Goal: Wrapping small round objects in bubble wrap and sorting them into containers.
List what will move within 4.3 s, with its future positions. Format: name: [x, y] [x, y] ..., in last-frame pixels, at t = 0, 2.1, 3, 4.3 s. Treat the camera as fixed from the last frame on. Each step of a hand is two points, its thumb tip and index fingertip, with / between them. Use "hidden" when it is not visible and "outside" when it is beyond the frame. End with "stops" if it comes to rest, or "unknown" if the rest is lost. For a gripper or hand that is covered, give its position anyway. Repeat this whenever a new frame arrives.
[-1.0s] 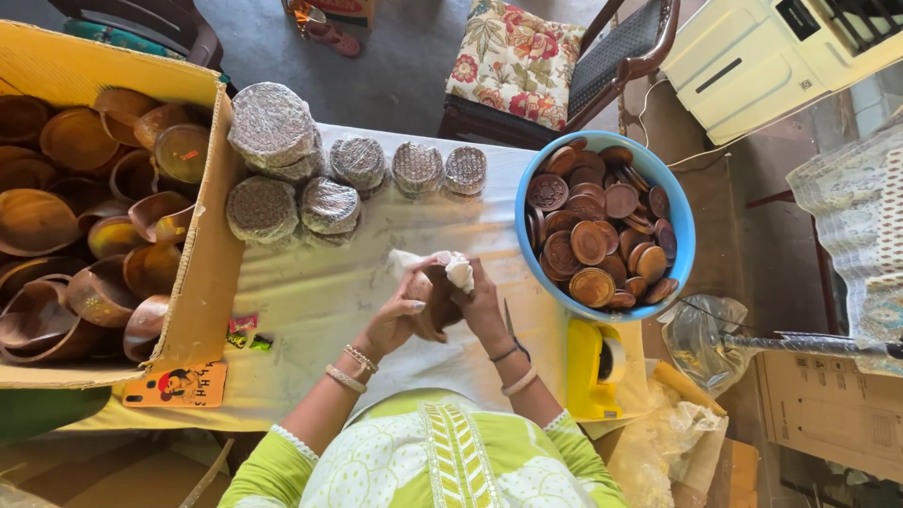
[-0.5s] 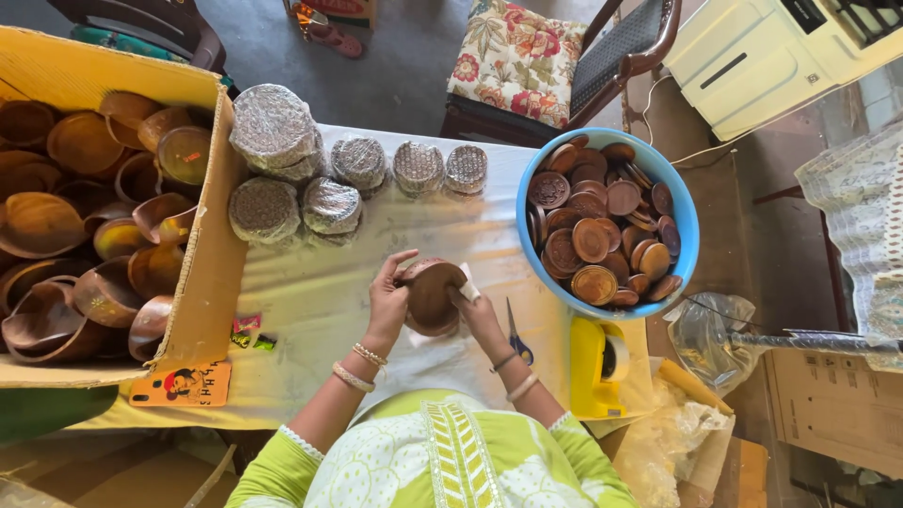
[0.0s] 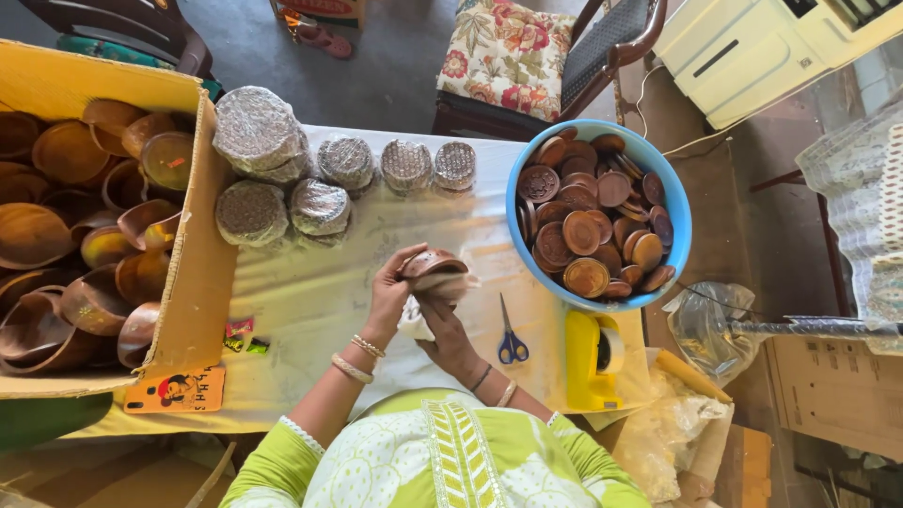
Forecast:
round wooden coaster holder: [435, 272] [432, 279] [461, 274] [438, 309]
white wiping cloth: [432, 305] [466, 276] [441, 280] [434, 286]
left hand: [421, 279]/[424, 243] [405, 283]/[401, 256] [431, 269]/[422, 251] [448, 294]/[427, 257]
right hand: [419, 339]/[419, 293] [457, 304]/[453, 279] [422, 304]/[443, 263] [444, 287]/[440, 270]

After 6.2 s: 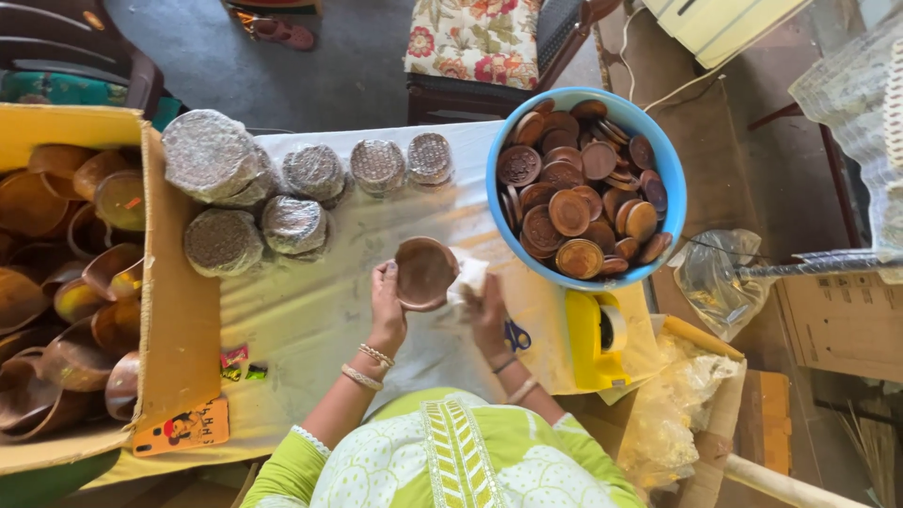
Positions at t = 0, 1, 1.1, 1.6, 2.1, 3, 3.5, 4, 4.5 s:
round wooden coaster holder: [423, 274] [414, 268] [424, 266] [488, 265] stops
white wiping cloth: [467, 279] [518, 313] stops
dark carved wooden coaster: [518, 165] [518, 165] [518, 165] [518, 165] [518, 165] [570, 165] [561, 162] [591, 135] [591, 135]
left hand: [386, 266]/[392, 263] [399, 257]/[382, 240] [411, 247]/[399, 230] [536, 222]/[541, 194] [619, 200]/[633, 186] [573, 178]/[579, 165] [553, 176]/[568, 169] [521, 191]/[541, 187] [540, 185]/[539, 172]
right hand: [466, 288]/[476, 272] [523, 330]/[526, 312] [523, 332]/[525, 313] [521, 339]/[527, 317] stops

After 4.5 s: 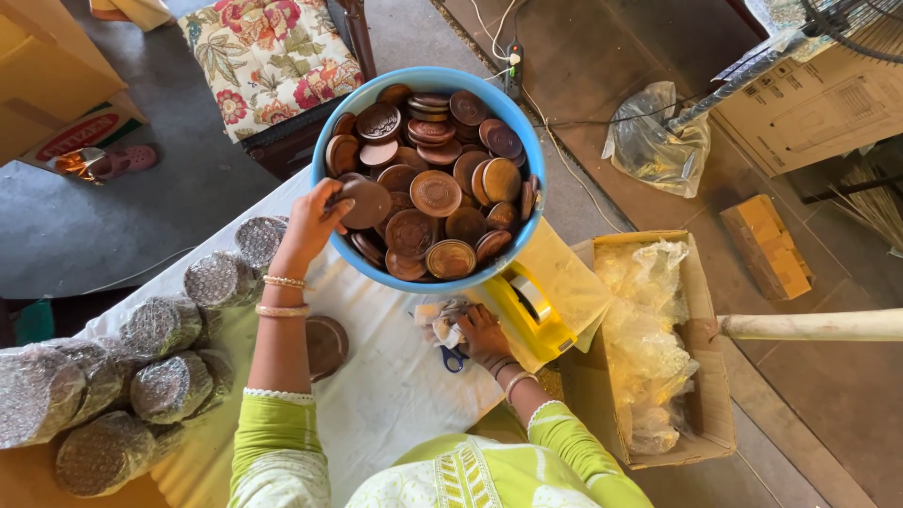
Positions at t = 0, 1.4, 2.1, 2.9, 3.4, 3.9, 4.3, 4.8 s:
floral carved wooden coaster: [363, 203] [441, 144] stops
golden-brown wooden coaster: [501, 179] [501, 179] [498, 180] [436, 141] [420, 139] [429, 156] [429, 156] hidden
dark brown wooden coaster: hidden hidden hidden hidden hidden hidden [381, 223] [432, 159]
left hand: [355, 208]/[348, 196] [391, 165]/[392, 148] [472, 202]/[501, 169] [427, 159]/[418, 155] [404, 140]/[401, 137] [405, 184]/[407, 163] [401, 248]/[380, 228] [423, 178]/[410, 163]

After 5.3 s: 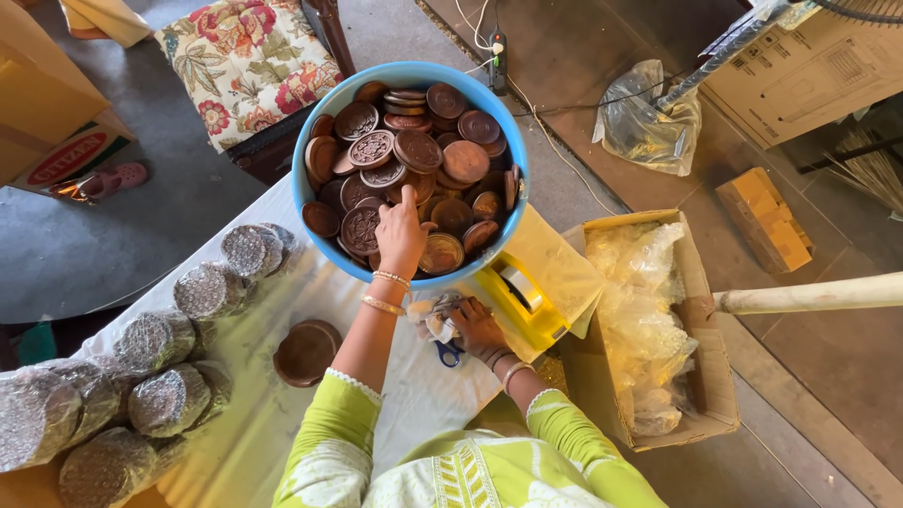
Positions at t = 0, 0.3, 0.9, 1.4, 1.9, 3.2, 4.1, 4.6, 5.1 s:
white wiping cloth: [436, 316] [435, 314] [430, 317] [308, 389] [309, 371] [419, 345] [420, 344] [427, 330] [434, 333]
ringed brown wooden coaster: hidden [424, 223] [341, 275] hidden hidden [314, 337] [317, 335] [308, 344] [308, 344]
left hand: [431, 224]/[411, 199] [435, 223]/[411, 200] [315, 265]/[326, 250] [298, 358]/[330, 327] [298, 363]/[321, 346] [283, 336]/[277, 331] [306, 356]/[304, 344] [238, 352]/[237, 347] [321, 278]/[315, 263]
right hand: [450, 332]/[444, 310] [450, 331]/[444, 308] [447, 329]/[437, 309] [320, 403]/[302, 370] [317, 396]/[295, 371] [419, 318]/[426, 309] [412, 322]/[424, 306] [422, 306]/[432, 291] [433, 309]/[439, 290]

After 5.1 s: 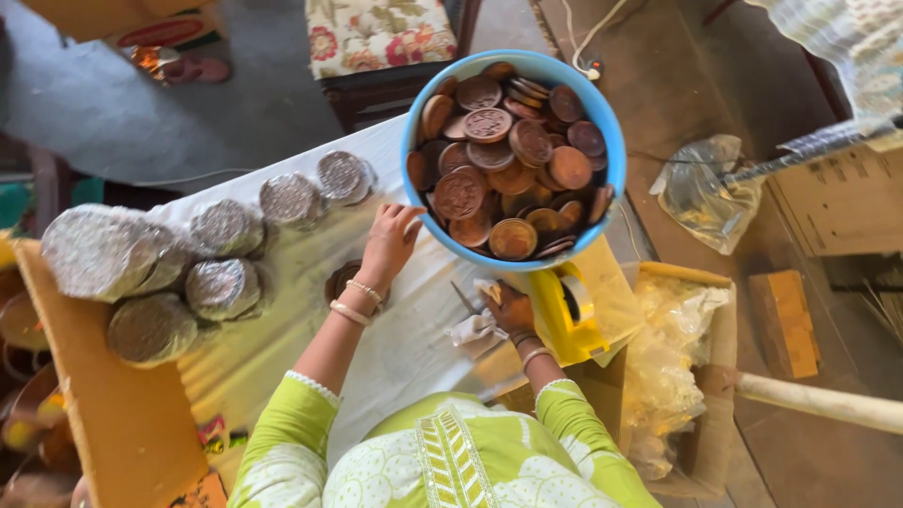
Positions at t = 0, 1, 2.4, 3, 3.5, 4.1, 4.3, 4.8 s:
white wiping cloth: [477, 319] [484, 328] [482, 324] [476, 320] [465, 307] [428, 318] [457, 314] [478, 324]
reddish carved wooden coaster: [460, 193] [536, 193] [555, 192] [538, 189] stops
ringed brown wooden coaster: hidden hidden hidden [389, 254] [364, 296] [423, 332] [388, 314] [352, 292]
left hand: [420, 227]/[422, 211] [519, 190]/[525, 169] [515, 199]/[541, 174] [363, 224]/[406, 221] [315, 275]/[367, 250] [421, 322]/[428, 326] [380, 307]/[373, 307] [337, 281]/[331, 270]
right hand: [484, 296]/[494, 281] [488, 300]/[498, 285] [488, 298]/[499, 284] [482, 291]/[491, 277] [475, 287]/[470, 281] [421, 303]/[425, 298] [457, 296]/[462, 286] [484, 310]/[493, 298]

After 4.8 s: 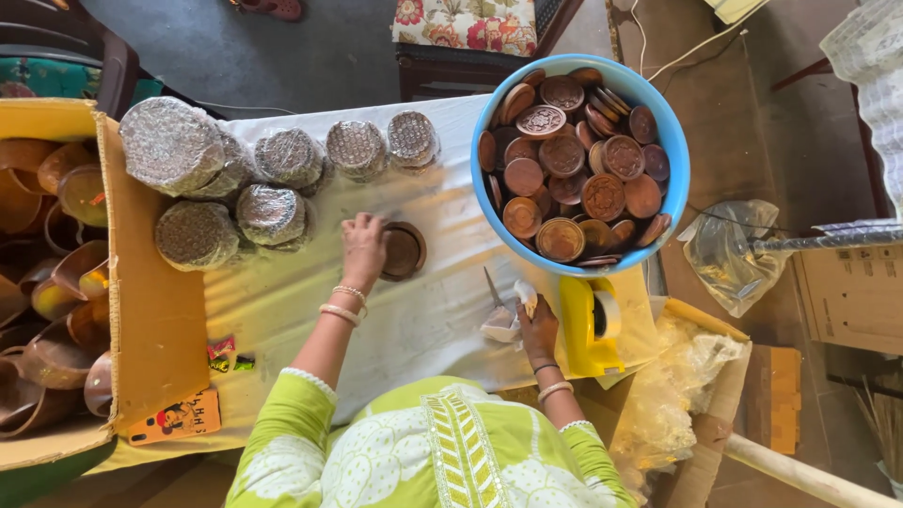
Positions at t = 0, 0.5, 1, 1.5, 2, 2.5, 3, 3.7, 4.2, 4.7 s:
white wiping cloth: [508, 315] [507, 314] [511, 314] [515, 322] [516, 319] [515, 319] [515, 317] [512, 319] [503, 319] [406, 278]
floral carved wooden coaster: [540, 120] [540, 120] [540, 120] [540, 120] [543, 131] [595, 175] [585, 172] stops
ringed brown wooden coaster: [398, 251] [401, 246] [411, 234] [557, 212] [544, 216] stops
plain dark wooden coaster: hidden hidden hidden hidden hidden hidden hidden [471, 214] [405, 306] [406, 301]
left hand: [388, 236]/[385, 223] [400, 270]/[395, 231] [427, 256]/[419, 209] [560, 227]/[575, 179] [548, 148]/[555, 127] [586, 194]/[603, 177] [582, 131]/[582, 92] [466, 195]/[476, 193] [386, 274]/[424, 273] [393, 284]/[417, 279]
right hand: [518, 303]/[529, 293] [515, 299]/[528, 288] [515, 301]/[525, 290] [516, 306]/[529, 293] [518, 308]/[531, 295] [516, 307]/[531, 293] [517, 308]/[531, 295] [515, 309]/[527, 295] [511, 309]/[522, 294] [398, 278]/[405, 267]

